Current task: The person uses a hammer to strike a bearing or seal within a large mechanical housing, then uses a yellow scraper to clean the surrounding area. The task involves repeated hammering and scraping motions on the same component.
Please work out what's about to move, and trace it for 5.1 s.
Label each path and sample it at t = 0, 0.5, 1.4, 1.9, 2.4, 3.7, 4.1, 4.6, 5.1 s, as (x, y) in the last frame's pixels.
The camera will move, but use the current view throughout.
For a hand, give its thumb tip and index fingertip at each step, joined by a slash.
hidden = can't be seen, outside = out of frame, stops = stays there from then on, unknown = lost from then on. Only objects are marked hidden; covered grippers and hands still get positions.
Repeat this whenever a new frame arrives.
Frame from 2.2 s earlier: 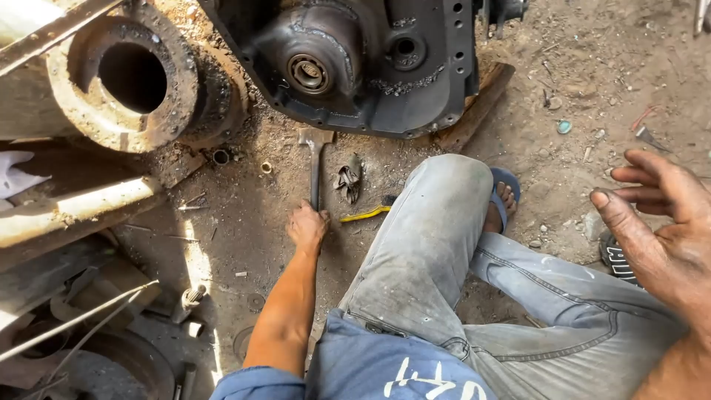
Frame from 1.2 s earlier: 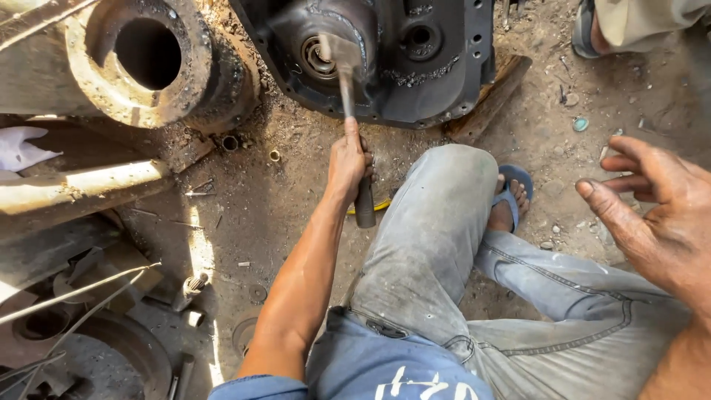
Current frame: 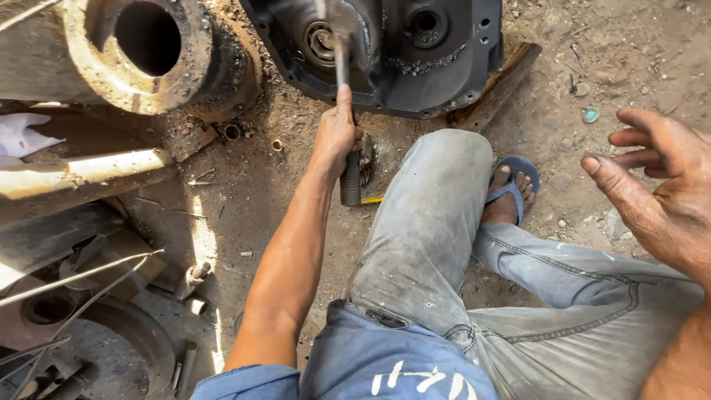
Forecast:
metal chipping hammer: (344, 96) (352, 95) (330, 89) (321, 84) (320, 85) (313, 90) (305, 100) (297, 110) (290, 117)
left hand: (345, 85)/(349, 119) (354, 86)/(359, 122) (324, 72)/(345, 104) (316, 63)/(336, 96) (317, 62)/(332, 94) (315, 99)/(313, 105) (117, 284)/(126, 280) unknown
right hand: (591, 164)/(618, 115) (592, 164)/(621, 113) (596, 165)/(626, 114) (593, 165)/(622, 112) (592, 164)/(620, 112) (564, 173)/(580, 124) (280, 302)/(295, 270) (252, 367)/(268, 340) (553, 173)/(566, 131)

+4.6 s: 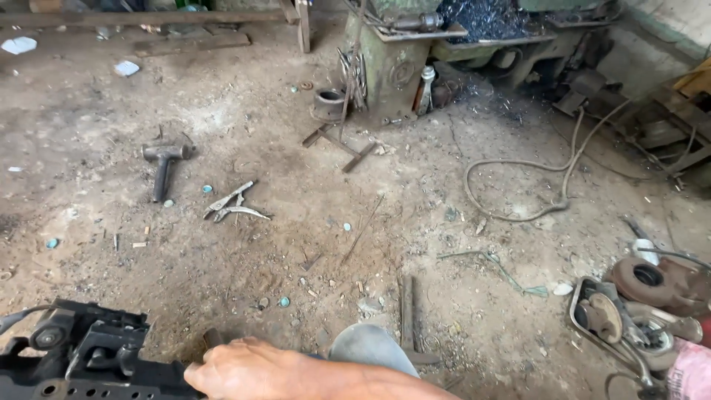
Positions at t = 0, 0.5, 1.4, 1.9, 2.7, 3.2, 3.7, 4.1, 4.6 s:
metal chipping hammer: (242, 193) (241, 200) (273, 187) (272, 189) (268, 189) (272, 192) (266, 187) (298, 162) (271, 130)
right hand: outside/(215, 382) (388, 196)/(396, 167) (441, 170)/(453, 135) (441, 168)/(454, 131) (444, 168)/(455, 126) (440, 167)/(452, 126) (438, 166)/(450, 129) (437, 168)/(448, 132) (463, 175)/(475, 135)

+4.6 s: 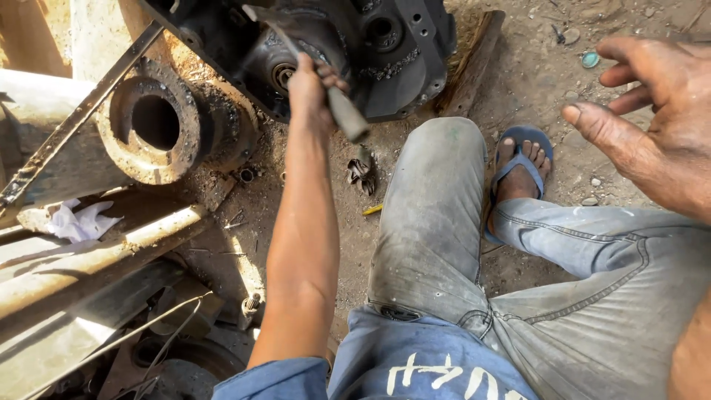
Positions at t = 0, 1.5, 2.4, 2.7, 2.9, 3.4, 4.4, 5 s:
metal chipping hammer: (308, 67) (303, 54) (276, 57) (276, 59) (266, 58) (265, 54) (343, 77) (348, 101)
left hand: (310, 54)/(325, 66) (295, 41)/(308, 58) (264, 37)/(274, 48) (272, 40)/(274, 52) (256, 39)/(267, 53) (260, 37)/(271, 47) (337, 62)/(351, 83) (351, 88)/(361, 110)
right hand: (570, 111)/(595, 46) (540, 119)/(563, 53) (541, 119)/(566, 49) (529, 119)/(552, 50) (536, 118)/(559, 48) (537, 122)/(561, 53) (540, 124)/(564, 60) (552, 117)/(575, 55)

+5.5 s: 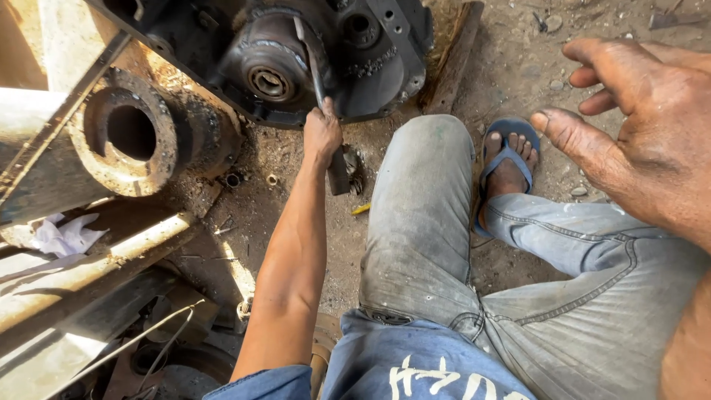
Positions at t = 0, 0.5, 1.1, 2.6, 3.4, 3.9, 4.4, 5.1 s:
metal chipping hammer: (323, 104) (343, 114) (322, 123) (297, 113) (303, 124) (296, 124) (303, 123) (291, 115)
left hand: (331, 99)/(342, 118) (349, 105)/(352, 127) (330, 127)/(332, 142) (297, 113)/(312, 124) (297, 120)/(320, 136) (294, 116)/(316, 129) (299, 117)/(322, 133) (280, 103)/(303, 112)
right hand: (539, 117)/(565, 49) (549, 118)/(572, 52) (572, 100)/(591, 37) (528, 111)/(542, 49) (537, 105)/(551, 40) (535, 108)/(548, 42) (544, 110)/(558, 46) (539, 105)/(555, 38)

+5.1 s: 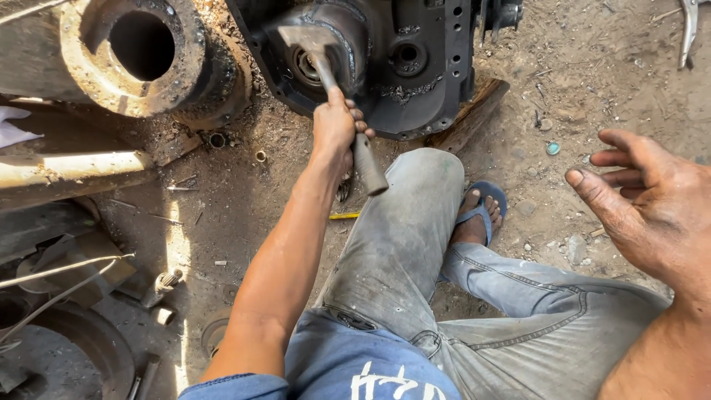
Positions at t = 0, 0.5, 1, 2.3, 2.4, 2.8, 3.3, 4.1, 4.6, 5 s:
metal chipping hammer: (339, 102) (350, 123) (338, 116) (331, 138) (326, 122) (336, 153) (336, 151) (338, 138) (330, 129) (339, 133)
left hand: (333, 87)/(352, 105) (346, 105)/(362, 125) (338, 105)/(350, 126) (335, 135)/(340, 154) (331, 124)/(337, 144) (339, 151)/(338, 166) (336, 153)/(331, 167) (341, 144)/(330, 159) (333, 137)/(319, 148) (342, 137)/(333, 151)

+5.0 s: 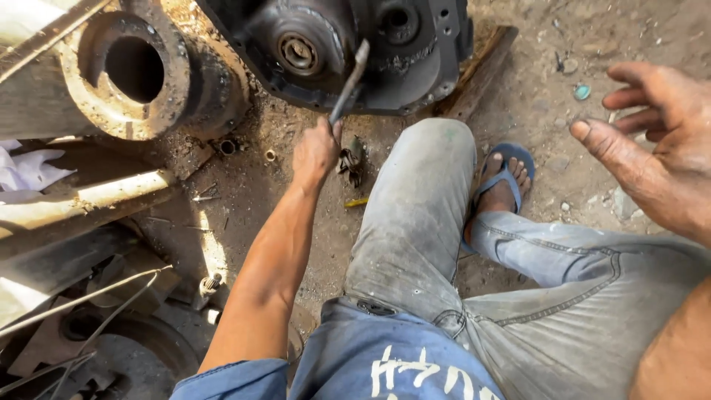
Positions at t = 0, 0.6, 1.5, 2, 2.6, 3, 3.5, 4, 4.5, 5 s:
metal chipping hammer: (334, 118) (311, 107) (299, 126) (304, 80) (309, 82) (311, 87) (313, 81) (309, 83) (339, 111) (327, 133)
left hand: (338, 122)/(332, 137) (317, 112)/(322, 129) (303, 127)/(319, 142) (300, 65)/(320, 84) (305, 72)/(326, 90) (307, 77)/(326, 94) (309, 71)/(327, 88) (312, 78)/(323, 97) (343, 108)/(348, 125) (330, 135)/(331, 150)
right hand: (580, 128)/(611, 66) (586, 123)/(615, 67) (584, 125)/(611, 69) (577, 125)/(604, 69) (567, 129)/(588, 73) (570, 129)/(591, 71) (562, 133)/(584, 75) (566, 129)/(589, 70) (577, 127)/(600, 72) (575, 129)/(598, 72)

